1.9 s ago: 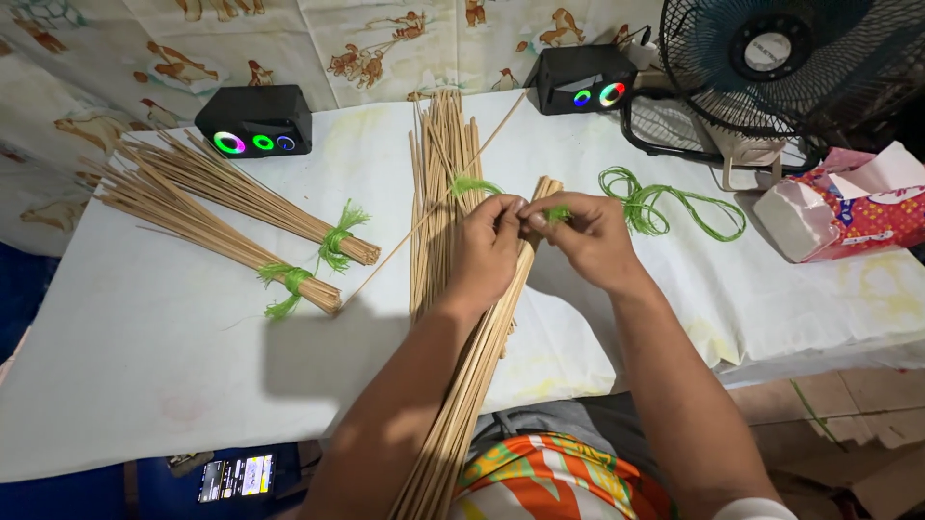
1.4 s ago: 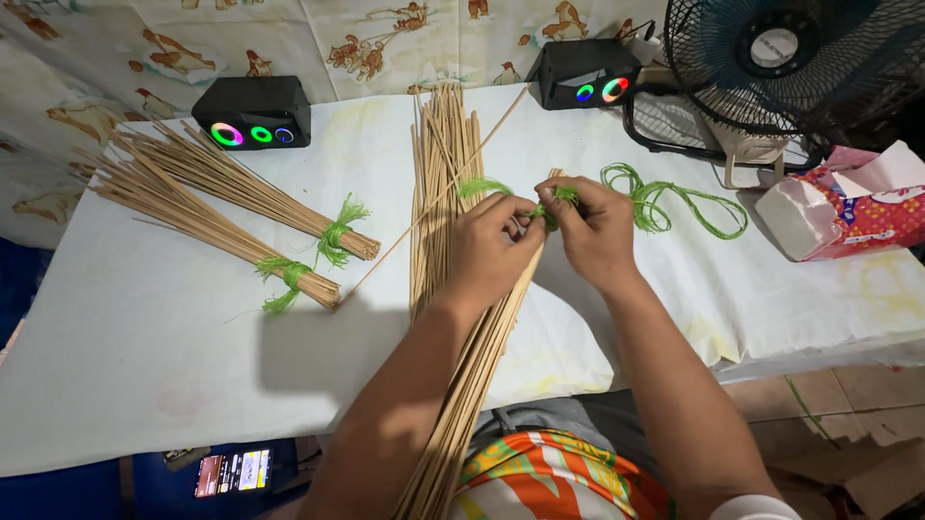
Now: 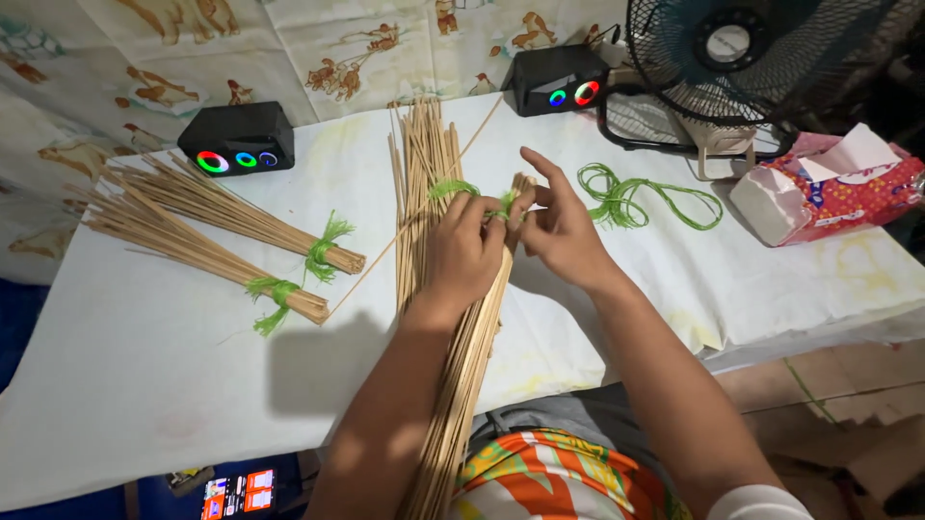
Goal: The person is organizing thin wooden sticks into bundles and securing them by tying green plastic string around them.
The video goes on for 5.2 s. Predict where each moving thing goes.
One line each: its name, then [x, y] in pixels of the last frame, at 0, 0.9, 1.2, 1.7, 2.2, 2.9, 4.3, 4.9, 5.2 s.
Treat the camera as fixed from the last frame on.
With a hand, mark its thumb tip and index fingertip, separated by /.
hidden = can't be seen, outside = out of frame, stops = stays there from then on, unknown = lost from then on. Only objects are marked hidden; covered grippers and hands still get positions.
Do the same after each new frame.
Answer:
stick bundle tied with green string: [468, 358] [458, 353] [453, 349] [448, 354] [493, 315] [133, 196] [216, 251] [208, 225] [208, 225]
left hand: [498, 213]/[500, 211] [503, 202]/[503, 201] [466, 194]/[468, 184] [443, 192]/[421, 162] [442, 176]/[417, 136] [392, 173]/[392, 162] [269, 211]/[223, 204] [400, 220]/[391, 213] [406, 240]/[405, 244]
right hand: [525, 220]/[524, 152] [520, 203]/[515, 217] [525, 207]/[524, 227] [512, 220]/[491, 205] [559, 187]/[557, 173] [505, 229]/[528, 168] [497, 226]/[505, 204] [494, 232]/[495, 216] [499, 231]/[499, 218]

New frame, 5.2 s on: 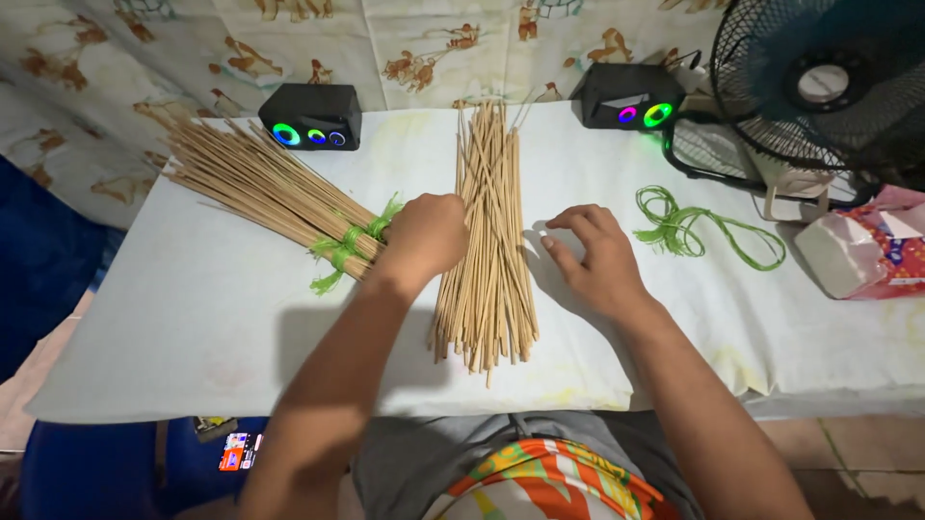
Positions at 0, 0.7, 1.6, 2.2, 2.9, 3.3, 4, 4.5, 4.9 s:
left hand: [454, 234]/[451, 238] [484, 230]/[479, 212] [474, 235]/[461, 215] [492, 247]/[479, 211] [499, 249]/[483, 213] [499, 254]/[484, 212] [509, 252]/[487, 215] [493, 239]/[473, 199] [482, 234]/[476, 216]
right hand: [547, 239]/[549, 226] [531, 256]/[522, 241] [486, 298]/[483, 251] [512, 272]/[515, 247] stops

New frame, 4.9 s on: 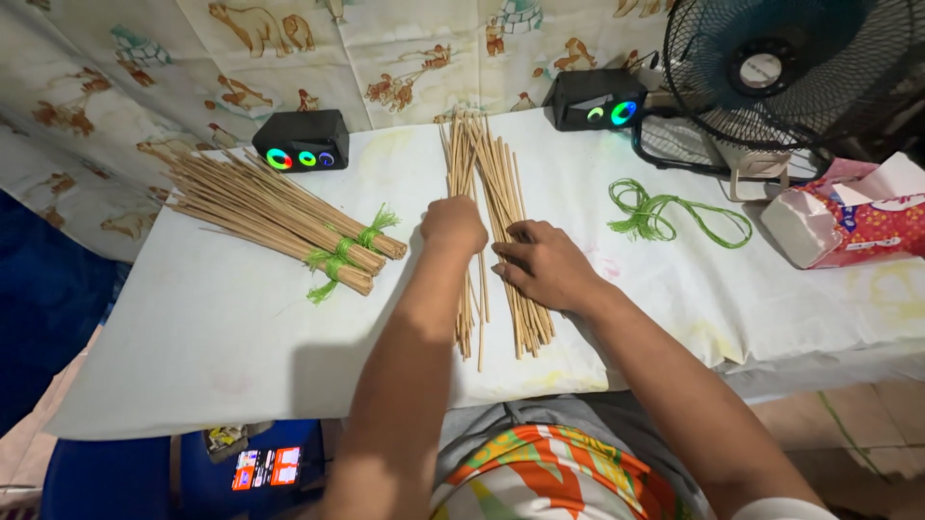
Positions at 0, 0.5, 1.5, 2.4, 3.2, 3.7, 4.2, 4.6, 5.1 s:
bunch of loose wooden sticks: [461, 238] [470, 234] [449, 222] [424, 173] [448, 123] [454, 125] [434, 141] [418, 144] [425, 141]
smaller bunch of wooden sticks: [507, 231] [507, 231] [507, 231] [507, 231] [507, 231] [496, 234] [483, 240] stops
left hand: [468, 234]/[461, 218] [477, 225]/[474, 224] [448, 218]/[446, 218] [446, 171]/[441, 176] [476, 183]/[478, 193] [478, 182]/[482, 186] [474, 185]/[489, 195] [469, 183]/[486, 181] [483, 177]/[506, 176]
right hand: [500, 266]/[497, 247] [500, 265]/[496, 247] [499, 264]/[497, 245] [499, 265]/[496, 247] [511, 246]/[521, 211] [517, 256]/[513, 228] [526, 250]/[521, 238] [533, 218]/[530, 204] [489, 219]/[491, 213]

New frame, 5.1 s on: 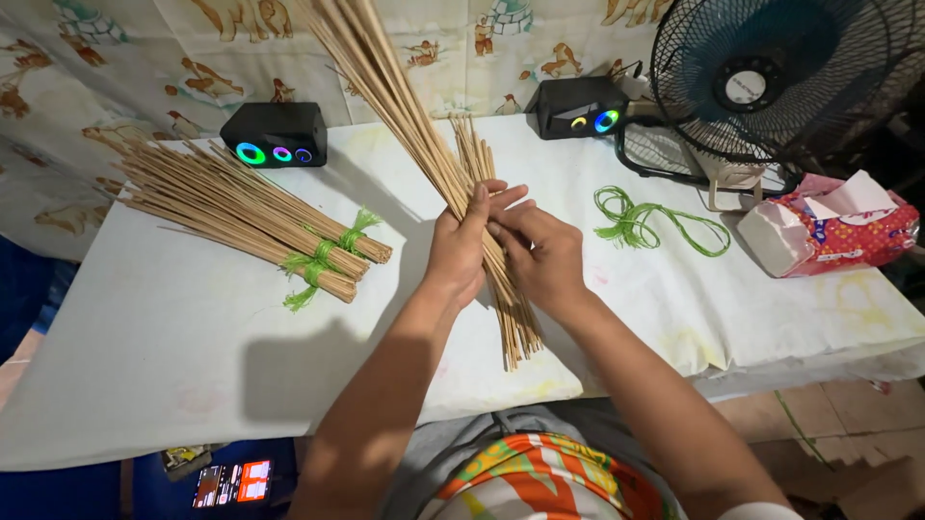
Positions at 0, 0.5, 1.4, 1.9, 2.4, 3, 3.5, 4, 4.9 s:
bunch of loose wooden sticks: [422, 144] [342, 130] [432, 114] [451, 116] [449, 121] [447, 117] [442, 105] [434, 108] [438, 114]
smaller bunch of wooden sticks: [502, 274] [502, 274] [504, 238] [508, 242] [515, 240] [521, 234] [523, 229] [504, 241] [495, 239]
left hand: [482, 184]/[504, 184] [465, 175]/[485, 174] [464, 195]/[471, 223] stops
right hand: [487, 227]/[490, 222] [565, 214]/[505, 206] [517, 273]/[522, 237] [530, 275]/[528, 241] [538, 267]/[534, 235] [543, 264]/[541, 232] [544, 262]/[542, 229] [529, 274]/[536, 254] [534, 267]/[536, 259]

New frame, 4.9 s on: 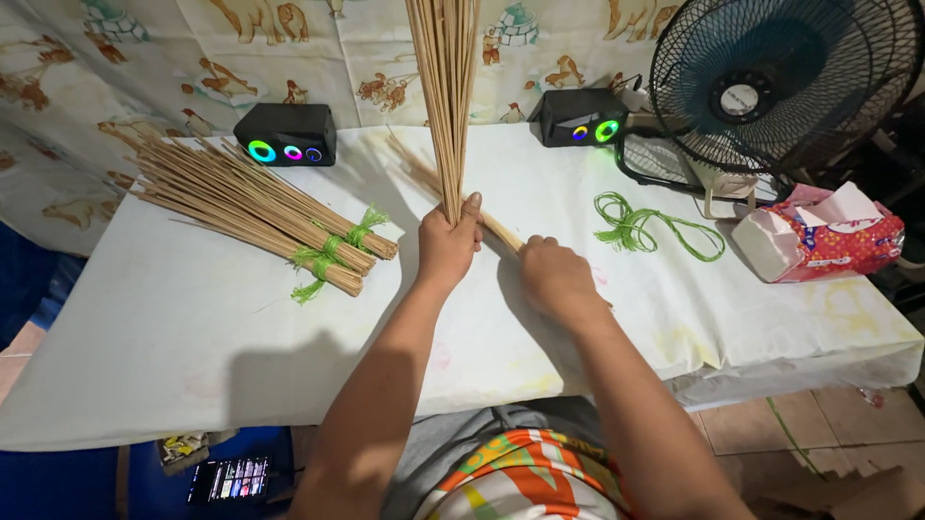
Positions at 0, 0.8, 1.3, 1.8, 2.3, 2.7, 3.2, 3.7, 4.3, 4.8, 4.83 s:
bunch of loose wooden sticks: [448, 116] [435, 116] [450, 132] [461, 122] [506, 128] [484, 132] [547, 131] [549, 126] stops
smaller bunch of wooden sticks: [502, 234] [534, 173] [525, 146] [552, 124] hidden hidden hidden hidden hidden hidden hidden
left hand: [474, 196]/[479, 224] [460, 192]/[470, 215] [494, 189]/[509, 186] [505, 189]/[514, 187] [507, 190]/[511, 203] [508, 189]/[506, 216] [540, 242]/[529, 240] [545, 251]/[520, 207] [525, 253]/[520, 242] [532, 243]/[530, 247] [535, 238]/[533, 241]
right hand: [536, 266]/[538, 258] [558, 241]/[559, 236] [517, 221]/[510, 222] [519, 197]/[500, 188] [533, 211]/[498, 197] [544, 194]/[549, 165] [491, 176]/[527, 135] [491, 180]/[525, 146] [491, 196]/[500, 163] [520, 192]/[521, 145] [547, 187]/[534, 145]

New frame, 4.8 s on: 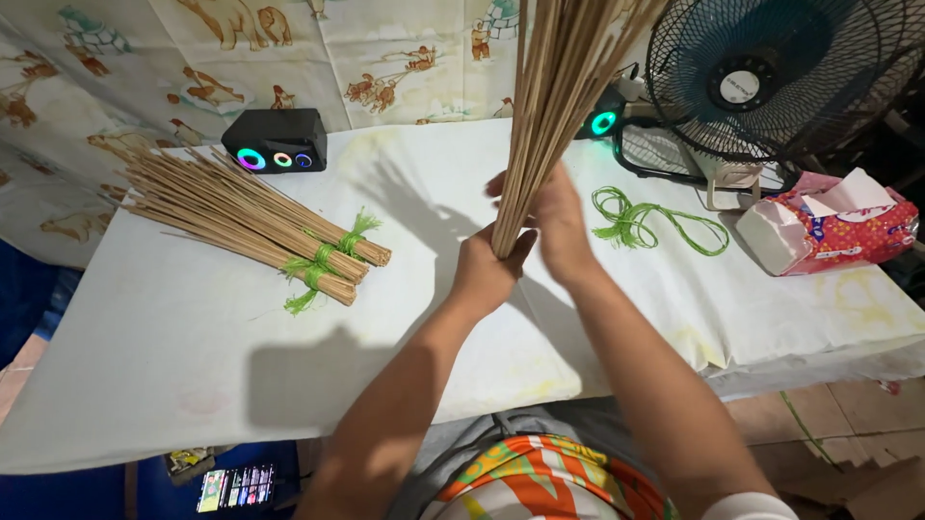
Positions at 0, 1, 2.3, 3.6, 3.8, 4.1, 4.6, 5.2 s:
bunch of loose wooden sticks: [546, 123] [552, 122] [446, 143] [391, 136] [402, 131] [405, 129] [335, 224] [410, 284]
long green plastic string: [650, 221] [583, 220] [583, 250] [660, 245] stops
left hand: [530, 238]/[528, 241] [530, 232]/[518, 218] [492, 211]/[498, 223] [505, 207]/[526, 250] [511, 218]/[548, 233] [526, 250]/[477, 209] [505, 303]/[508, 287] [530, 271]/[523, 261]
right hand: [537, 187]/[525, 142] [548, 212]/[538, 210] [550, 271]/[557, 204] [493, 299]/[497, 280] [489, 297]/[502, 304] [520, 280]/[530, 279] [520, 303]/[545, 303] [692, 215]/[538, 216]

